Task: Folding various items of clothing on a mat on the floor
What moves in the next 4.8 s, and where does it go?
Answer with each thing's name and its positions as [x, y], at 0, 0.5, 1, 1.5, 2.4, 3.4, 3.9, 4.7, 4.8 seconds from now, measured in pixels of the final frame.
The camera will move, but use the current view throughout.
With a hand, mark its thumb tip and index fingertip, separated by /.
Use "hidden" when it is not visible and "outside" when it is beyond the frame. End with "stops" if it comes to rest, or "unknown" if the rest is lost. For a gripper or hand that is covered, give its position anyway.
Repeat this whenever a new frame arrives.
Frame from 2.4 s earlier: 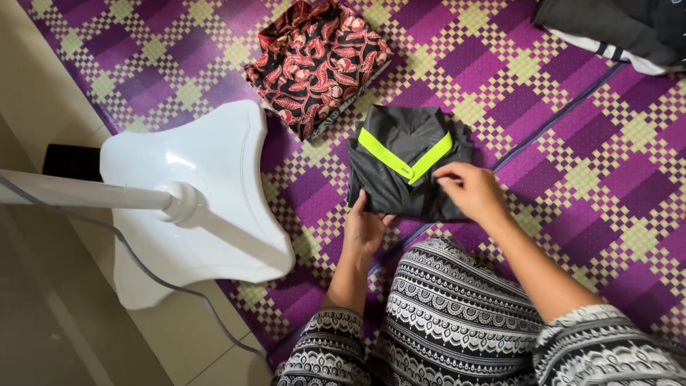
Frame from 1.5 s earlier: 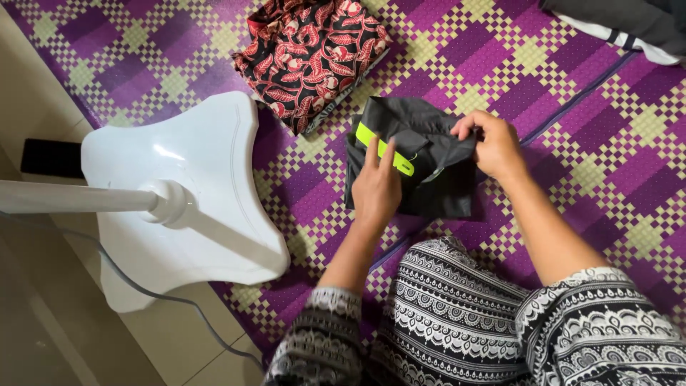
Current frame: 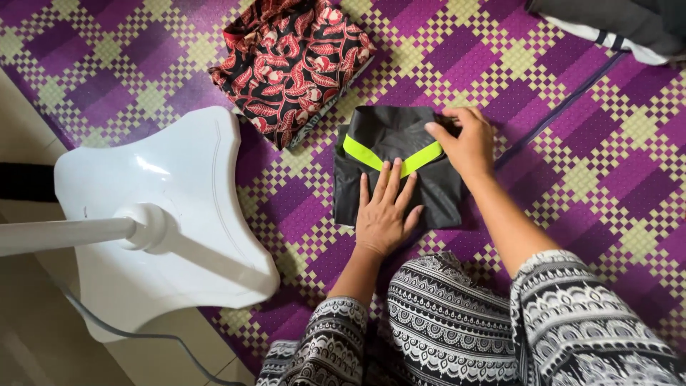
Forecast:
dark grey shirt with neon yellow trim: [399, 167] [392, 167] [391, 165] [392, 166] [390, 164] [396, 164] [391, 159] outside [265, 3]
left hand: [422, 206]/[417, 172] [418, 203]/[408, 167] [416, 202]/[406, 166] [416, 202]/[406, 166] [416, 202]/[404, 165] [348, 232]/[322, 210] [346, 233]/[319, 210] [343, 228]/[314, 203] [343, 228]/[313, 203]
right hand: [429, 126]/[444, 112] [422, 126]/[436, 122] [412, 161]/[407, 145] [413, 166]/[408, 140] [413, 166]/[407, 140] [388, 206]/[374, 187] [379, 195]/[357, 184] outside [307, 22]/[311, 11]

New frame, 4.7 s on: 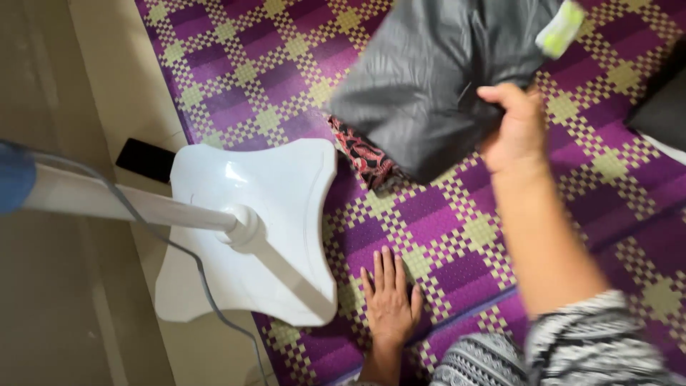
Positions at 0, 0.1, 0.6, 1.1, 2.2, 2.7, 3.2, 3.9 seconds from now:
dark grey shirt with neon yellow trim: [445, 75] [414, 78] [396, 115] [396, 114] [399, 122] stops
right hand: [482, 91]/[495, 63] [451, 102]/[456, 94] [424, 130]/[431, 128] [365, 130]/[385, 86] outside outside outside outside

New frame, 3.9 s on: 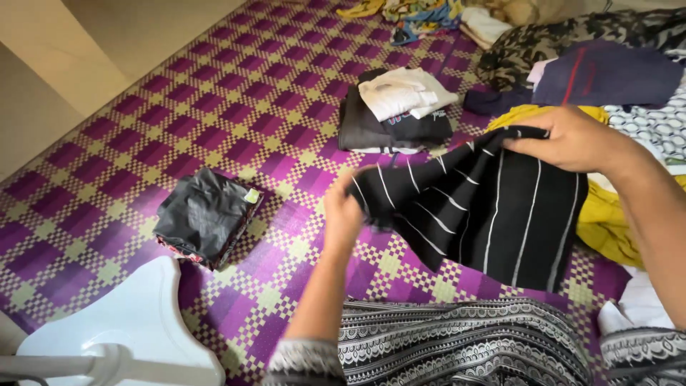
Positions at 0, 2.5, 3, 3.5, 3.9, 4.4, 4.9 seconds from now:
black shirt with thin white stripes: [488, 204] [408, 189] [380, 112] [362, 208] [361, 207] [355, 183] [333, 272]
left hand: [365, 188]/[377, 168] [221, 120]/[229, 123] [107, 141]/[107, 130] [278, 314]/[282, 298] [274, 315]/[271, 308] [245, 252]/[241, 252] [211, 306]/[223, 293]
right hand: [507, 144]/[496, 133] [576, 96]/[577, 98] [570, 160]/[570, 148] [474, 252]/[464, 244] [468, 251]/[467, 244] [483, 198]/[488, 203] [441, 220]/[439, 216]

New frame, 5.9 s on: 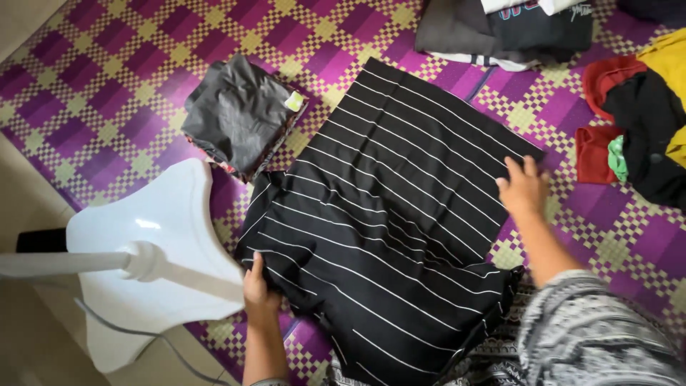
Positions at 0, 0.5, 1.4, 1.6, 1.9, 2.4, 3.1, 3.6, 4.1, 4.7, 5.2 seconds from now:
black shirt with thin white stripes: [391, 214] [425, 225] [423, 236] [434, 213] [439, 186] [448, 150] [443, 170] [442, 168] [439, 170] [423, 164] [420, 154]
left hand: [256, 252]/[264, 248] [267, 215]/[273, 208] [268, 212]/[271, 211] [256, 168]/[256, 173] unknown
right hand: [504, 177]/[511, 156] [620, 228]/[623, 229] [570, 142]/[591, 122] [617, 121]/[632, 98] unknown

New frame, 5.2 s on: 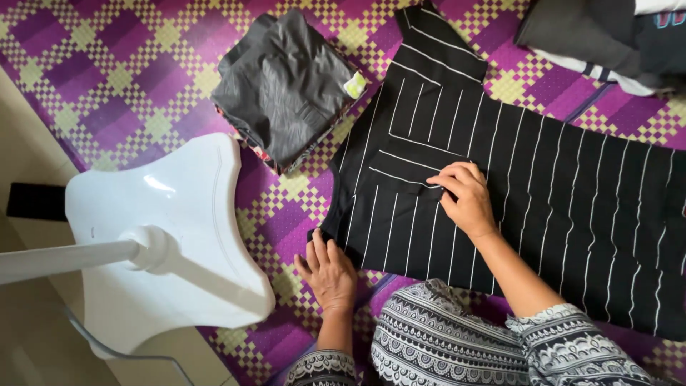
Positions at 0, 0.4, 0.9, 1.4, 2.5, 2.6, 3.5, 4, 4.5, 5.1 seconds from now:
black shirt with thin white stripes: [498, 193] [498, 196] [504, 194] [503, 202] [497, 213] [498, 214] [499, 226] [471, 206] [485, 214] [502, 221]
left hand: [338, 251]/[331, 241] [338, 252]/[330, 243] [339, 252]/[331, 243] [340, 254]/[330, 242] [311, 238]/[308, 242] [311, 239]/[307, 242] [373, 271]/[359, 240] [382, 271]/[359, 235] [358, 260]/[330, 235] [348, 273]/[348, 258]
right hand: [443, 188]/[428, 180] [437, 188]/[428, 181] [437, 174]/[436, 169] [545, 167]/[545, 155] [666, 284]/[676, 273] [660, 293]/[678, 287] [590, 226]/[593, 225] [449, 139]/[462, 135] [540, 228]/[553, 222] [534, 261]/[525, 244]

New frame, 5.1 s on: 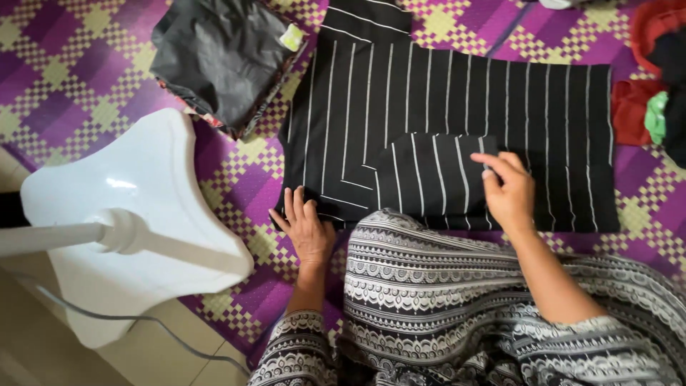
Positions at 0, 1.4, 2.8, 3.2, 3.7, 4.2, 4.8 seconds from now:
black shirt with thin white stripes: [450, 139] [452, 150] [424, 180] [430, 176] [443, 179] [452, 183] [447, 172]
left hand: [321, 220]/[317, 205] [308, 76]/[302, 73] [321, 177]/[313, 176] [319, 179]/[314, 174] [310, 166]/[311, 165] [321, 150]/[307, 136] [386, 204]/[364, 156]
right hand: [486, 173]/[475, 157] [545, 93]/[552, 82] [366, 92]/[360, 59] [369, 91]/[366, 80] [345, 276]/[343, 263] [462, 164]/[480, 132] [467, 170]/[458, 152]

